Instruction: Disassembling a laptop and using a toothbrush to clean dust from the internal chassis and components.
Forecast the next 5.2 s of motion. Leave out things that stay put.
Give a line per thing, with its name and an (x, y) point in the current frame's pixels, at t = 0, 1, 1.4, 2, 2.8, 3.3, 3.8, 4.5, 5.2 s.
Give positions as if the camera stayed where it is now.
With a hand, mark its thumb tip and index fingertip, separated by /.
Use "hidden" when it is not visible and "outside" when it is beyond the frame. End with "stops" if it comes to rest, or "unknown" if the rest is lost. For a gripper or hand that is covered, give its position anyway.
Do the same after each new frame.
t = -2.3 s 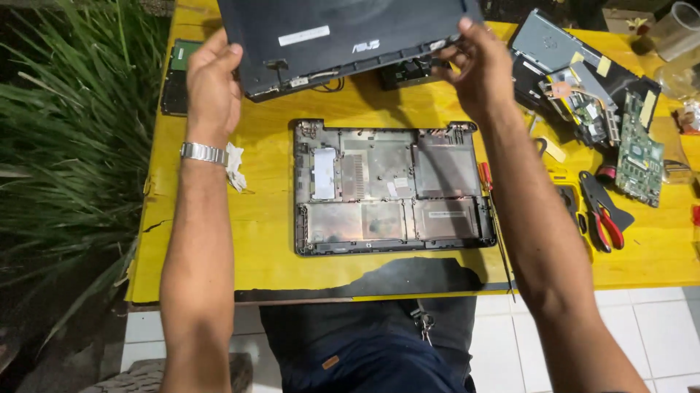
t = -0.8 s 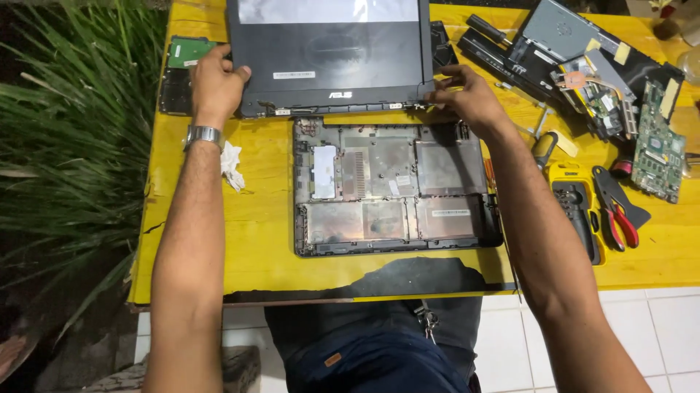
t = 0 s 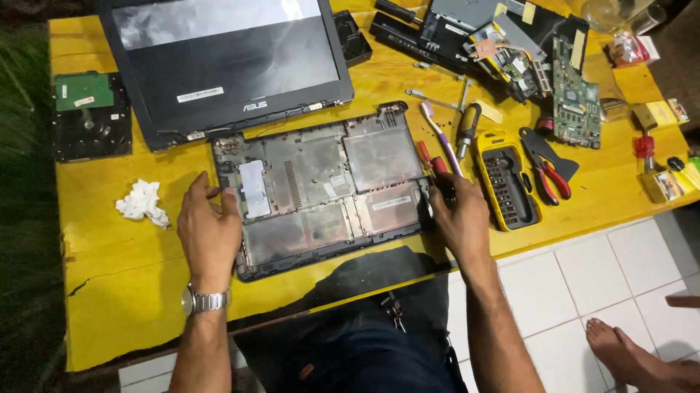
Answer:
laptop bottom case: (326, 191) (327, 216) (322, 217) (321, 181) (313, 179) (318, 184) (315, 189) (312, 190) (302, 193)
purple and white toothbrush: (442, 138) (442, 138) (440, 136) (456, 102) (348, 178) (336, 189) (310, 174) (312, 176) (284, 157)
small black access cover: (254, 189) (252, 209) (241, 209) (238, 175) (240, 177) (249, 179) (250, 182) (247, 181) (243, 184)
small white sticker scrap: (329, 190) (333, 212) (325, 217) (321, 195) (317, 194) (322, 200) (319, 204) (314, 205) hidden
left hand: (223, 194)/(204, 175) (215, 195)/(224, 188) (203, 194)/(210, 185) (188, 159)/(198, 157) (186, 162)/(202, 158) (193, 163)/(210, 156) (195, 165)/(211, 159) (191, 169)/(208, 164) (183, 167)/(199, 166)
right hand: (432, 191)/(440, 175) (419, 183)/(430, 168) (441, 158)/(445, 156) (456, 119)/(461, 120) (371, 186)/(358, 177) (354, 196)/(344, 188) (340, 185)/(317, 175) (329, 182)/(324, 175) (305, 164)/(302, 158)

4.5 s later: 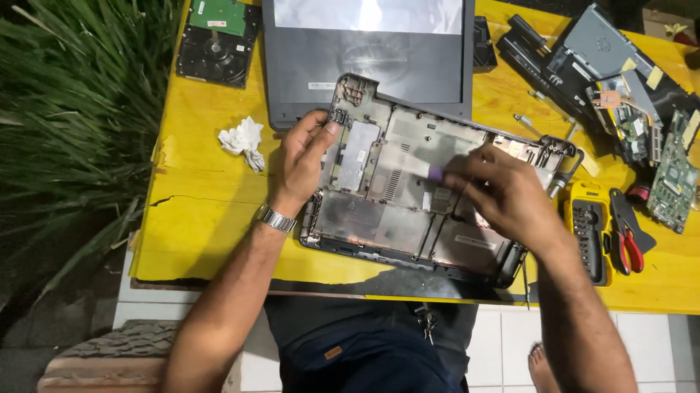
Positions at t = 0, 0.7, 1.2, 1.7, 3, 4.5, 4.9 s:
laptop bottom case: (430, 186) (424, 186) (421, 184) (426, 186) (425, 179) (411, 178) (407, 183)
purple and white toothbrush: (429, 171) (407, 145) (391, 175) (385, 179) (403, 124) (512, 133) (501, 134)
small black access cover: (358, 155) (355, 157) (357, 153) (356, 151) (354, 154) (339, 149) (336, 150)
small white sticker scrap: (427, 201) hidden hidden hidden hidden (489, 248) (485, 256)
left hand: (329, 128)/(339, 128) (328, 124)/(336, 127) (333, 118)/(341, 122) (329, 125)/(337, 129) (325, 121)/(334, 124) (305, 121)/(313, 120) (304, 123)/(309, 122)
right hand: (448, 183)/(443, 175) (429, 158)/(428, 151) (416, 185)/(414, 181) (411, 193)/(405, 181) (428, 145)/(425, 136) (537, 158)/(539, 142) (524, 156)/(525, 144)

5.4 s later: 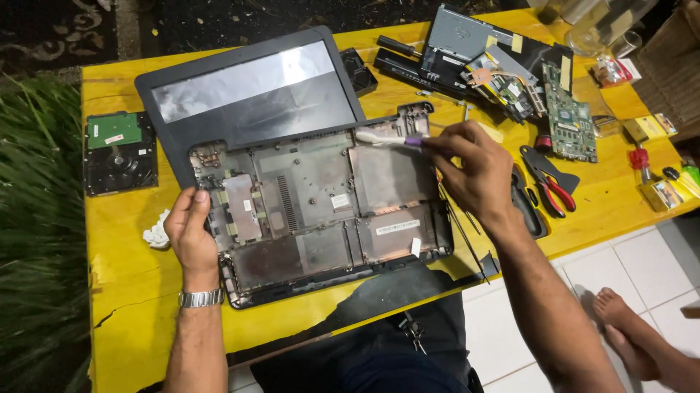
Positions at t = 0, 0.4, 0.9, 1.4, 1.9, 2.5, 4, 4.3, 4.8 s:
laptop bottom case: (323, 207) (318, 210) (320, 213) (313, 212) (312, 198) (295, 190) (289, 198) (292, 199) (304, 195)
purple and white toothbrush: (405, 140) (444, 131) (450, 139) (466, 130) (408, 180) (450, 192) (591, 147) (612, 162) (476, 182)
small black access cover: (244, 207) (240, 209) (243, 210) (239, 210) (234, 206) (228, 203) (226, 209) (223, 209) (231, 207)
small white sticker scrap: (416, 247) (416, 248) (413, 260) (408, 249) (410, 240) (402, 218) hidden hidden (570, 194)
left hand: (197, 197)/(202, 195) (197, 198)/(202, 195) (205, 195)/(205, 192) (201, 194)/(201, 195) (194, 193)/(198, 212) (187, 194)/(194, 198) (193, 199)/(196, 180) (187, 202)/(202, 192) (192, 196)/(191, 220)
right hand: (429, 152)/(429, 142) (462, 140)/(463, 134) (466, 150)/(471, 142) (482, 142)/(485, 135) (433, 185)/(432, 175) (442, 208)/(455, 205) (569, 174)/(573, 168) (601, 184)/(603, 181) (486, 204)/(482, 197)

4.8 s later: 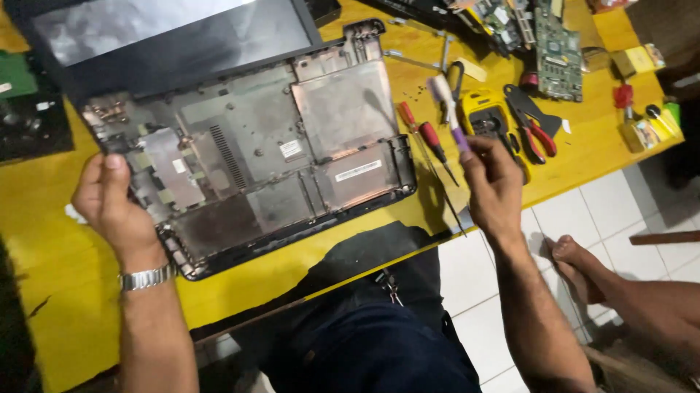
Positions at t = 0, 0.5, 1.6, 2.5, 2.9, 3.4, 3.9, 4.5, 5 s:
laptop bottom case: (260, 151) (264, 140) (258, 143) (261, 140) (262, 131) (264, 138) (244, 118) (317, 173) (322, 217)
purple and white toothbrush: (455, 129) (381, 183) (384, 180) (352, 191) (342, 189) (351, 155) (417, 64) (463, 67) (438, 96)
small black access cover: (172, 169) (171, 164) (166, 164) (169, 163) (169, 161) (174, 163) (130, 166) (182, 217) (218, 251)
left hand: (116, 159)/(121, 189) (106, 157)/(120, 156) (106, 156)/(120, 179) (110, 157)/(124, 181) (104, 160)/(104, 143) (106, 163)/(107, 144) (53, 186)/(69, 181) (131, 264)/(135, 232) (190, 308)/(192, 284)
right hand: (465, 154)/(460, 145) (399, 198)/(397, 187) (417, 180)/(413, 176) (383, 189)/(375, 181) (372, 191)/(363, 174) (381, 163)/(379, 150) (391, 98)/(420, 86) (442, 93)/(416, 104) (427, 146)/(416, 133)

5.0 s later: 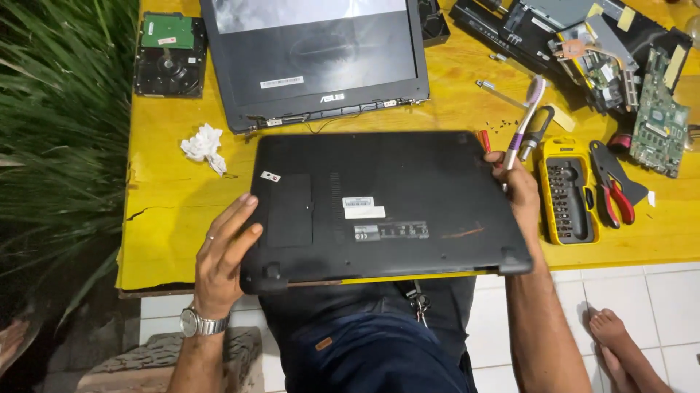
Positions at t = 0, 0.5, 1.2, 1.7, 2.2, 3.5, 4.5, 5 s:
laptop bottom case: (383, 207) (379, 203) (374, 201) (361, 175) (363, 179) (385, 157) (381, 135) (384, 149)
purple and white toothbrush: (521, 129) (501, 129) (490, 125) (491, 144) (481, 152) hidden hidden hidden
small black access cover: (287, 210) (288, 208) (280, 193) (283, 168) (279, 171) (262, 172) (286, 163) (291, 170)
left hand: (256, 245)/(266, 224) (259, 245)/(271, 223) (252, 230)/(238, 206) (234, 151)/(240, 136) (284, 170)/(261, 142) (283, 166)/(246, 144) (255, 181)/(244, 149) (285, 183)/(236, 138)
right hand: (496, 174)/(487, 160) (487, 175)/(479, 158) (497, 156)/(476, 152) (486, 174)/(492, 197) (487, 168)/(483, 201) (494, 157)/(523, 148) (495, 167)/(496, 151) (496, 175)/(487, 153)

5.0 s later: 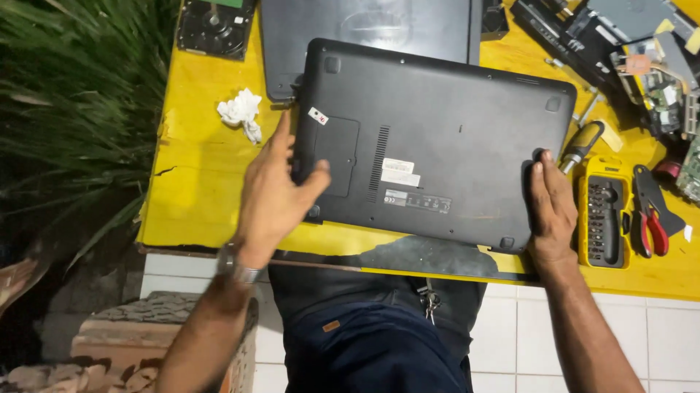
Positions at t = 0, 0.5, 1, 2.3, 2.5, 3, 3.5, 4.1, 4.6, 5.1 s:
laptop bottom case: (427, 145) (444, 148) (439, 151) (439, 160) (441, 159) (464, 152) (423, 101) (449, 100) (455, 78) (437, 74)
small black access cover: (332, 153) (336, 144) (331, 135) (254, 157) (246, 167) (239, 167) stops
left hand: (326, 166)/(282, 112) (350, 164)/(288, 103) (344, 156)/(293, 104) (246, 170)/(253, 150) (252, 193)/(259, 161) (302, 163)/(265, 85) (278, 107)/(289, 107) (303, 78)/(327, 72) (310, 76)/(302, 113) (282, 85)/(307, 84)
right hand: (541, 189)/(537, 166) (540, 200)/(543, 183) (523, 209)/(527, 187) (543, 203)/(537, 171) (553, 189)/(545, 167) (594, 204)/(591, 155) (536, 150)/(538, 133) (585, 125)/(548, 146) (520, 201)/(526, 216) (521, 189)/(535, 189)

